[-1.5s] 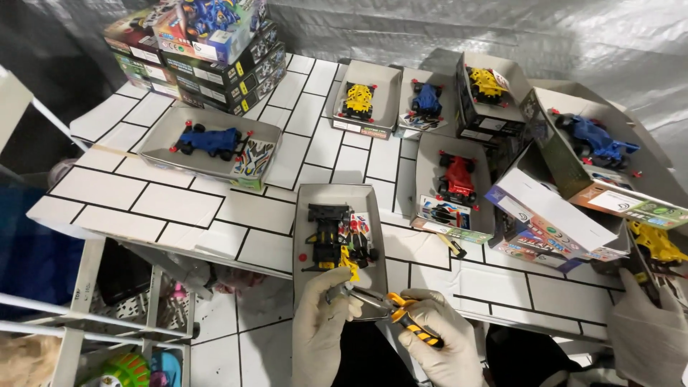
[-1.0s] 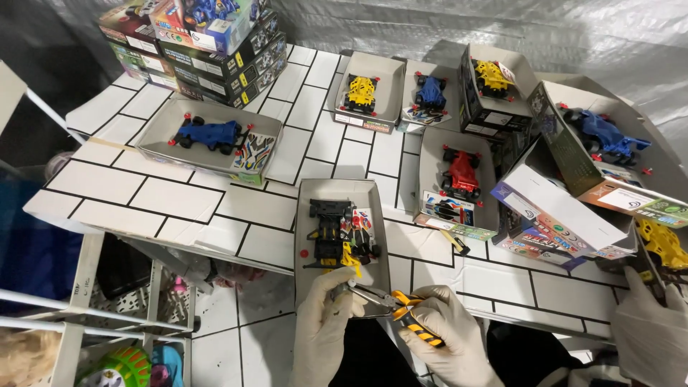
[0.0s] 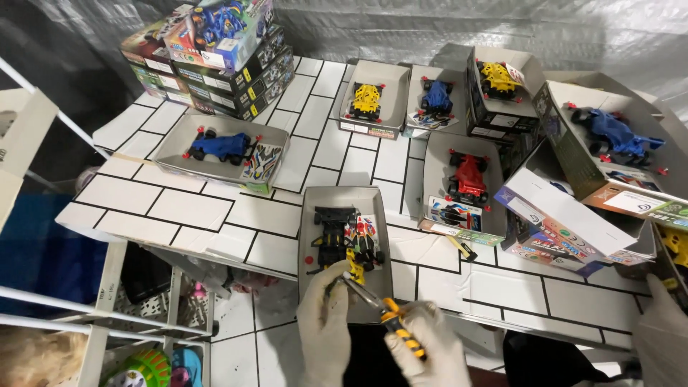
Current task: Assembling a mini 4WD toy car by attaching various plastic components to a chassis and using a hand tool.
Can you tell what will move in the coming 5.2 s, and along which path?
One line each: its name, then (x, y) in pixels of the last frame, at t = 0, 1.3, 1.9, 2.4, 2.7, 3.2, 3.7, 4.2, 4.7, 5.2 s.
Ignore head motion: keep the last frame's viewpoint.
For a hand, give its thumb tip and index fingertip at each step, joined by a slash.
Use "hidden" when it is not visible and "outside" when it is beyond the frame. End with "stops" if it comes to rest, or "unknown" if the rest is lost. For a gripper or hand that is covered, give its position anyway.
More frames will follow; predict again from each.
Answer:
yellow and black pliers: (389, 314) (470, 277) (466, 272) stops
black toy car chassis: (333, 235) (333, 235) (333, 235) (340, 241) (339, 229) (342, 253) (342, 247) (341, 266) (342, 271) (327, 266)
left hand: (339, 289)/(347, 265) (375, 250)/(365, 228) (342, 271)/(315, 243) (331, 251)/(323, 248) (327, 244)/(327, 231) (325, 256)/(326, 236) (327, 247)/(310, 222) (335, 237)/(322, 211) (336, 234)/(325, 214) (319, 241)/(307, 214)
right hand: (390, 335)/(408, 346) (462, 298)/(475, 293) (391, 284)/(395, 274) (354, 271)/(351, 256) (351, 276)/(344, 262) (339, 229)/(335, 211) (343, 221)/(336, 211) (339, 242)/(327, 226) (340, 241)/(330, 224) (333, 236)/(333, 227)

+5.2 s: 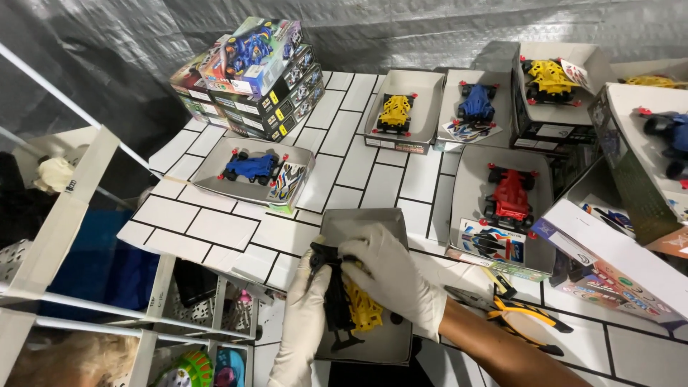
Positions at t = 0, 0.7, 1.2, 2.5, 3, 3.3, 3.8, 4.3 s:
black toy car chassis: (337, 296) (331, 296) (341, 281) (358, 278) (349, 284) stops
metal axle with black wheel: hidden hidden hidden (280, 260) (321, 276) (329, 292) (309, 293) (349, 285)
left hand: (328, 269)/(319, 239) (325, 270)/(318, 240) (326, 266)/(328, 249) (281, 263)/(289, 251) (332, 275)/(343, 268) (346, 290)/(354, 287) (316, 297)/(311, 297) (353, 285)/(352, 282)
right hand: (344, 263)/(344, 254) (347, 266)/(343, 245) (353, 256)/(359, 248) (355, 248)/(361, 255) (361, 254)/(341, 217) (345, 291)/(323, 254) (332, 296)/(318, 284) (354, 282)/(354, 279)

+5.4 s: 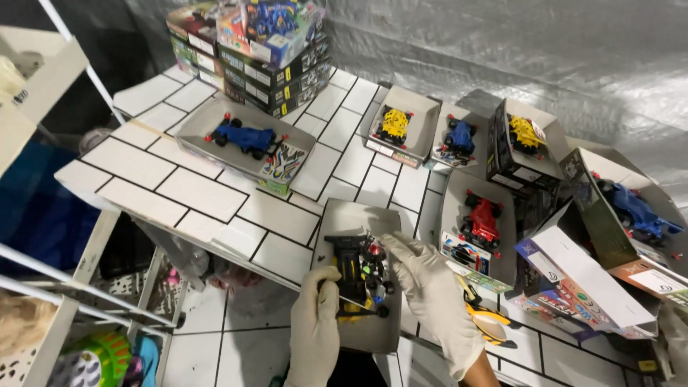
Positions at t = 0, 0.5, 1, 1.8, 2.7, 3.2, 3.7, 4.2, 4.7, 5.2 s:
black toy car chassis: (350, 274) (350, 274) (350, 274) (350, 274) (346, 270) (361, 261) (384, 254) stops
grey cardboard box tray with yellow car parts: (356, 276) (356, 276) (356, 276) (356, 276) (356, 276) (356, 276) (356, 276) (360, 275) (362, 268) (370, 257)
metal axle with black wheel: (340, 297) (409, 298) (350, 307) (380, 302) hidden hidden hidden hidden hidden hidden
left hand: (327, 281)/(342, 278) (255, 291)/(273, 272) (341, 314)/(334, 297) (380, 309)/(377, 312) (336, 294)/(327, 280) (341, 282)/(349, 268) (323, 293)/(309, 262) (329, 308)/(311, 267) (327, 305)/(312, 264) (333, 298)/(310, 258)
right hand: (388, 249)/(388, 231) (404, 296)/(406, 314) (350, 308)/(339, 287) (381, 308)/(389, 302) (371, 271)/(383, 247) (367, 298)/(369, 278) (386, 261)/(395, 235) (381, 234)/(388, 222) (386, 203)/(387, 204) (389, 192)/(391, 194)

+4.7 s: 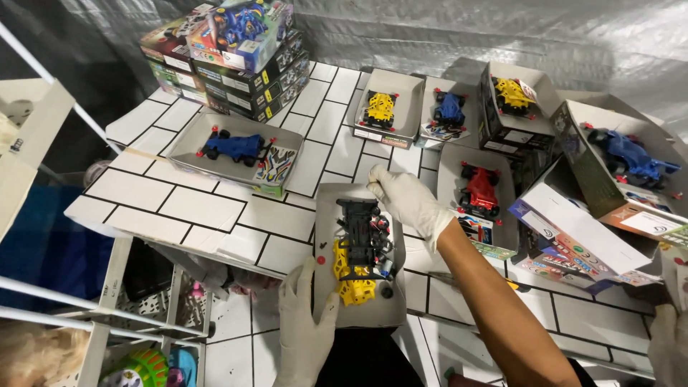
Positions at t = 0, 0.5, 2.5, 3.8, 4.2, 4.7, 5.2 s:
grey cardboard box tray with yellow car parts: (360, 255) (367, 243) (328, 280) hidden hidden hidden hidden
box lid with white race car print: hidden (323, 220) (363, 168) (365, 223) stops
left hand: (333, 295)/(312, 258) (338, 287)/(310, 252) (284, 328)/(268, 295) (330, 279)/(308, 245) (336, 292)/(295, 256) (364, 286)/(371, 249) (369, 292)/(376, 256)
right hand: (376, 188)/(377, 189) (378, 177)/(381, 178) (408, 177)/(419, 150) (378, 289)/(377, 261) (382, 292)/(390, 249) (394, 292)/(405, 272) (400, 298)/(407, 258)

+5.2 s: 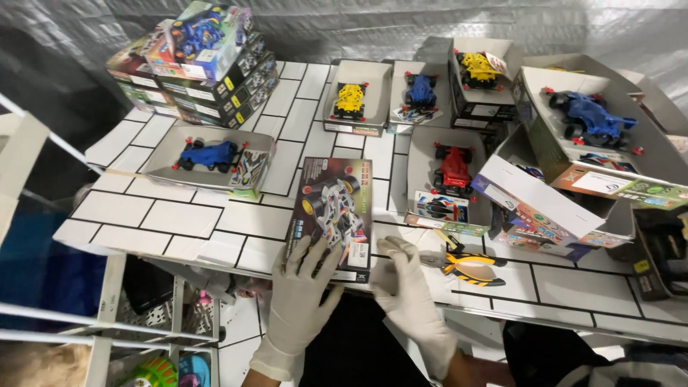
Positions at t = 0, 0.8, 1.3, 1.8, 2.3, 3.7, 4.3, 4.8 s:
box lid with white race car print: (332, 217) (329, 214) (327, 214) (328, 212) (328, 213) (310, 218) (195, 56) (185, 30)
left hand: (340, 282)/(341, 246) (292, 264)/(285, 243) (291, 267)/(276, 246) (287, 270)/(288, 263) (290, 282)/(280, 268) (279, 281)/(261, 261) (152, 91)/(145, 92) (139, 73)/(116, 76)
right hand: (375, 285)/(378, 245) (363, 275)/(355, 242) (367, 271)/(359, 241) (368, 268)/(359, 243) (365, 268)/(356, 249) (347, 280)/(333, 258) (360, 276)/(355, 241) (355, 268)/(350, 249)

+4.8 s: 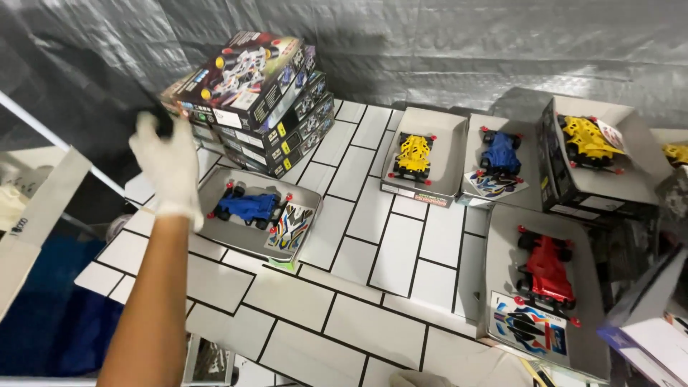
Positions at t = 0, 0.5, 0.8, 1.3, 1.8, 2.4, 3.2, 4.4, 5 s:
open grey box with sticker sheet: (254, 214) (274, 245) (330, 301) (333, 318) (377, 356) (381, 370) stops
blue toy car with red rollers: (249, 206) (249, 206) (249, 206) (348, 304) (372, 317) (343, 314) (323, 307) (331, 309) (315, 320)
left hand: (183, 124)/(159, 126) (198, 243)/(211, 235) (261, 251)/(266, 242) (306, 318)/(298, 299) outside/(339, 359) (338, 345)/(329, 328) (331, 341)/(315, 330) (343, 340)/(321, 320) (326, 352)/(302, 335)
right hand: (398, 383)/(395, 354) outside/(400, 364) outside/(411, 364) (363, 352)/(347, 328) (395, 353)/(374, 329) (379, 379)/(371, 339) (383, 345)/(382, 333) (387, 347)/(389, 347) (386, 345)/(388, 347)

